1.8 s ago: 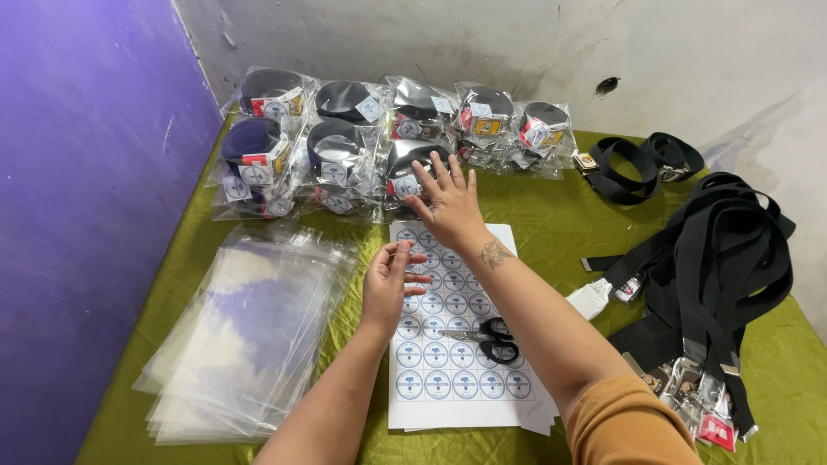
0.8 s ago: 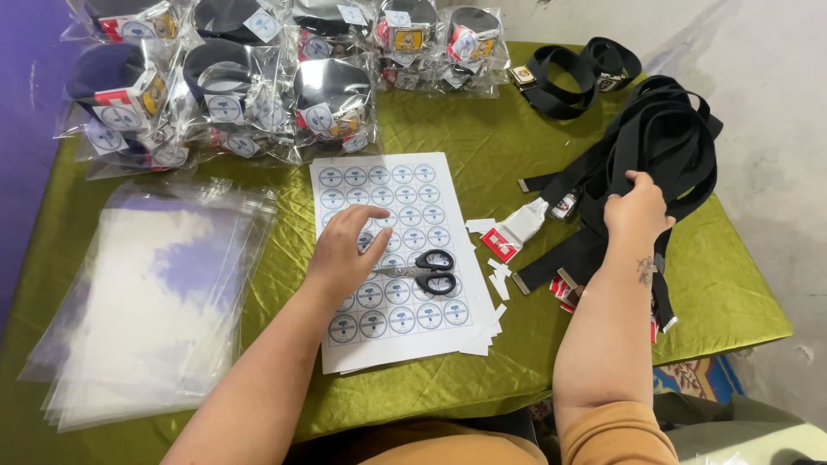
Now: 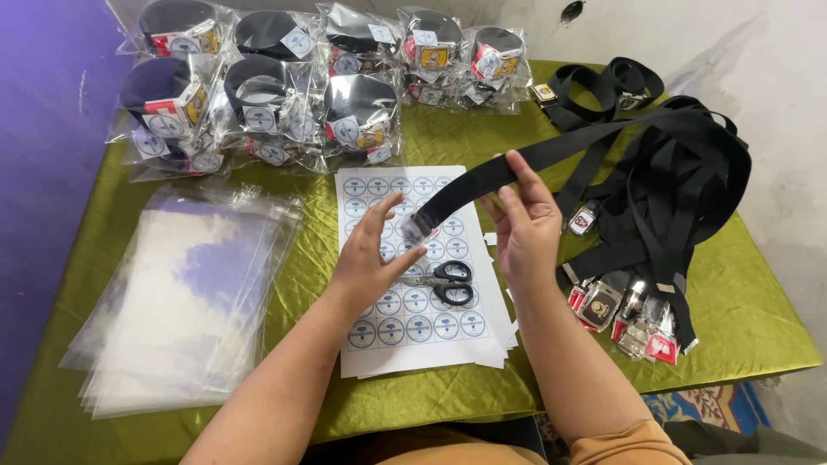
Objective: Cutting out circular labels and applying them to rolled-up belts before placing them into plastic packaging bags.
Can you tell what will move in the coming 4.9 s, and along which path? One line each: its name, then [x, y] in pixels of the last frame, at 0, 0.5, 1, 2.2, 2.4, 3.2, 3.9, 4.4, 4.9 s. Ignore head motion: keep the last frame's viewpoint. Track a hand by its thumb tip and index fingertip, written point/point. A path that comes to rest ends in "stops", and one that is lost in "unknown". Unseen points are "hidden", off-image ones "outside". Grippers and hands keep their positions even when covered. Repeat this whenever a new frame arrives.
black webbing belt with red tag: [556, 150] [497, 170] [448, 173] [413, 219] [386, 204] [359, 184] [401, 280] [393, 292] [479, 150]
left hand: [424, 252]/[399, 195] [398, 232]/[388, 215] [297, 205]/[297, 180] [393, 235]/[400, 204] [321, 214]/[328, 186] [196, 202]/[176, 185] [386, 253]/[370, 181] [336, 173]/[348, 143] outside
right hand: [502, 192]/[512, 157] [423, 236]/[422, 192] [494, 188]/[514, 151] [438, 219]/[433, 196] [468, 199]/[463, 180] [533, 170]/[541, 174] [488, 183]/[479, 191] [470, 202]/[480, 204] [413, 264]/[413, 233]

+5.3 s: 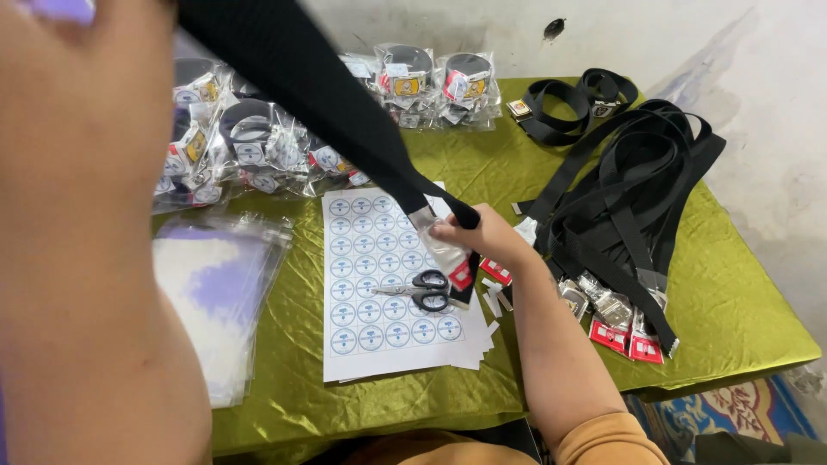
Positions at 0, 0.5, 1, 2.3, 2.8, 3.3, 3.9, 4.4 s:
black webbing belt with red tag: [349, 123] [334, 227] [352, 238] [341, 241] [338, 240] [335, 245] stops
left hand: [135, 32]/[115, 11] [175, 266]/[179, 239] [398, 253]/[373, 191] [378, 237]/[374, 217] [373, 236]/[376, 226] [378, 239]/[379, 231] [374, 233]/[380, 221] [372, 230]/[377, 222]
right hand: [430, 232]/[466, 240] [463, 196]/[472, 204] [446, 202]/[441, 203] [398, 235]/[394, 227] [404, 230]/[403, 225] [409, 231]/[410, 225] [416, 225]/[417, 223] [417, 226]/[419, 224]

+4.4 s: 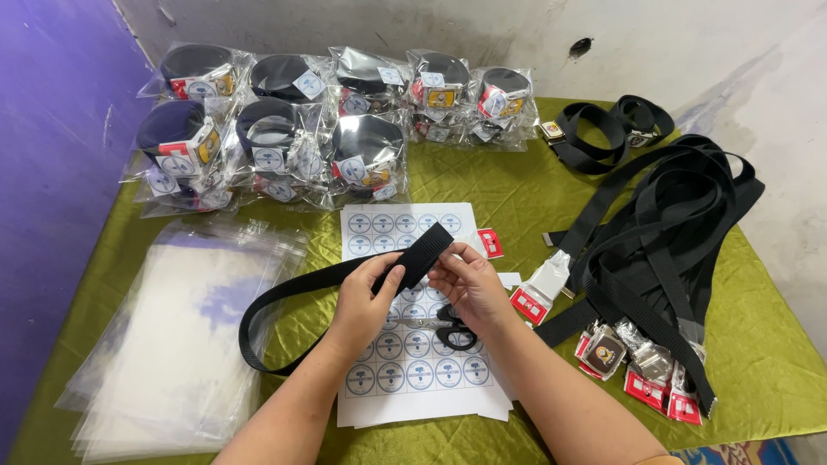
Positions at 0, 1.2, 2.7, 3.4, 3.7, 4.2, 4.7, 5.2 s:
black webbing belt with red tag: [351, 274] [368, 277] [370, 277] [381, 266] [379, 264] [379, 275] [393, 270] [415, 264]
left hand: [401, 261]/[404, 250] [410, 285]/[401, 242] [415, 296]/[410, 262] [382, 277]/[381, 234] [381, 276]/[358, 215] [408, 291]/[413, 261] [396, 288]/[395, 240] [412, 287]/[404, 248]
right hand: [445, 255]/[445, 252] [427, 285]/[429, 252] [420, 296]/[417, 255] [435, 272]/[436, 240] [439, 267]/[438, 238] [428, 290]/[417, 258] [432, 277]/[438, 254] [445, 258]/[446, 244]

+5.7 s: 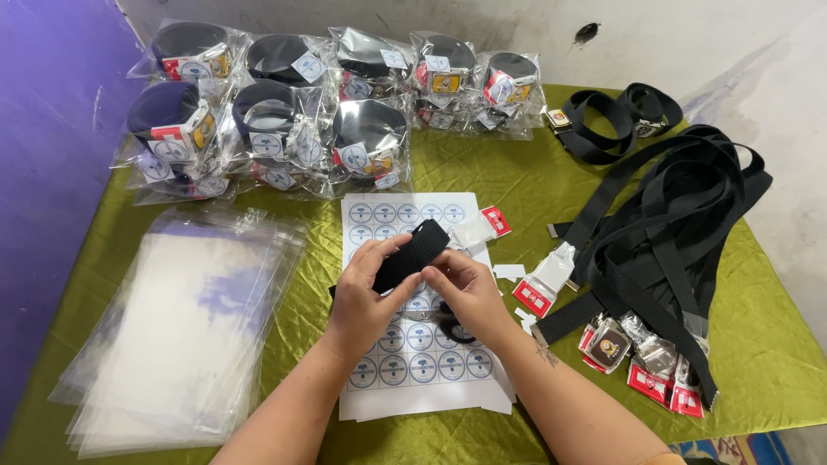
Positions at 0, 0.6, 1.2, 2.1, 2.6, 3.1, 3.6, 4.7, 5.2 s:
black webbing belt with red tag: [411, 256] [431, 250] [414, 262] [439, 262] [445, 255] [413, 245] [439, 226] [418, 232] [430, 236]
left hand: [420, 275]/[407, 237] [407, 262]/[416, 255] [406, 265]/[408, 266] [422, 273]/[422, 276] [428, 280]/[429, 268] [409, 255]/[406, 256] [424, 287]/[407, 238] [393, 272]/[406, 252] [381, 262]/[385, 249]
right hand: [419, 267]/[415, 266] [456, 242]/[447, 249] [444, 247]/[439, 265] [452, 247]/[439, 224] [446, 249]/[440, 243] [439, 277]/[425, 248] [429, 253]/[433, 265] [428, 265]/[428, 225] [423, 275]/[422, 259]

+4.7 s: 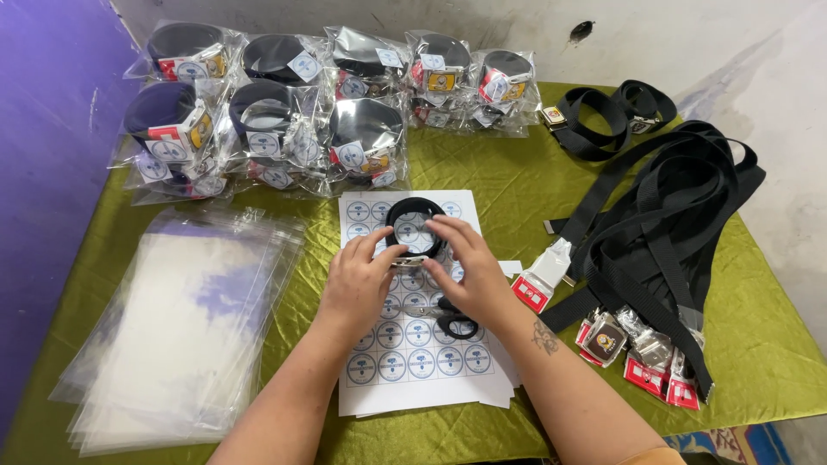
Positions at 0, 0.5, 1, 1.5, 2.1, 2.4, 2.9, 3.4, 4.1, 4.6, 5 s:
black webbing belt with red tag: [415, 230] [427, 235] [432, 235] [442, 230] [445, 230] [448, 228] [466, 222] [468, 223] [468, 224] [470, 225] [482, 222]
clear plastic bag: hidden hidden hidden [188, 317] [193, 315] [242, 256] [302, 273] [82, 210] [205, 282] [217, 246] [346, 227]
left hand: [390, 271]/[404, 250] [378, 261]/[382, 247] [344, 242]/[342, 229] [278, 259]/[269, 254] [279, 255]/[274, 252] [319, 236]/[323, 228] [379, 276]/[387, 272] [67, 263]/[74, 228] [280, 262]/[273, 248] [197, 209]/[195, 216] [414, 268]/[425, 264]
right hand: [425, 263]/[424, 223] [421, 273]/[420, 257] [424, 268]/[433, 260] [431, 264]/[441, 255] [435, 261]/[444, 253] [437, 259]/[447, 251] [452, 252]/[460, 241] [454, 248]/[462, 241] [453, 251]/[460, 241] [455, 250]/[463, 241] [464, 246]/[473, 236]

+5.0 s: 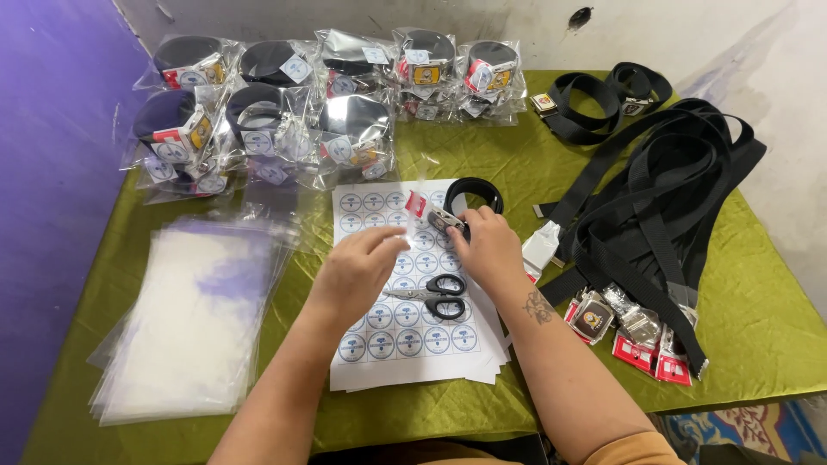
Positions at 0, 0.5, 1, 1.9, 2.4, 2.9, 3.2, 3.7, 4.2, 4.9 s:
black webbing belt with red tag: [468, 207] [472, 202] [399, 222] [447, 190] [444, 196] [442, 196] [442, 196] [419, 208] [386, 266] [387, 240]
clear plastic bag: [329, 213] [327, 227] [314, 226] [328, 227] [328, 229] [324, 221] [325, 220] [325, 218] [331, 215] [337, 215]
left hand: [397, 250]/[406, 246] [413, 274]/[405, 241] [368, 232]/[353, 211] [405, 272]/[400, 245] [378, 244]/[379, 244] [377, 251]/[365, 235] [354, 256]/[369, 229] [360, 251]/[355, 229] [363, 254]/[352, 218] [359, 256]/[361, 206]
right hand: [451, 231]/[461, 221] [454, 222]/[463, 214] [405, 257]/[398, 243] [456, 207]/[454, 221] [450, 210]/[456, 226] [450, 213]/[455, 227] [450, 213]/[458, 229] [429, 228]/[433, 238] [405, 313]/[406, 292] [394, 264]/[403, 260]

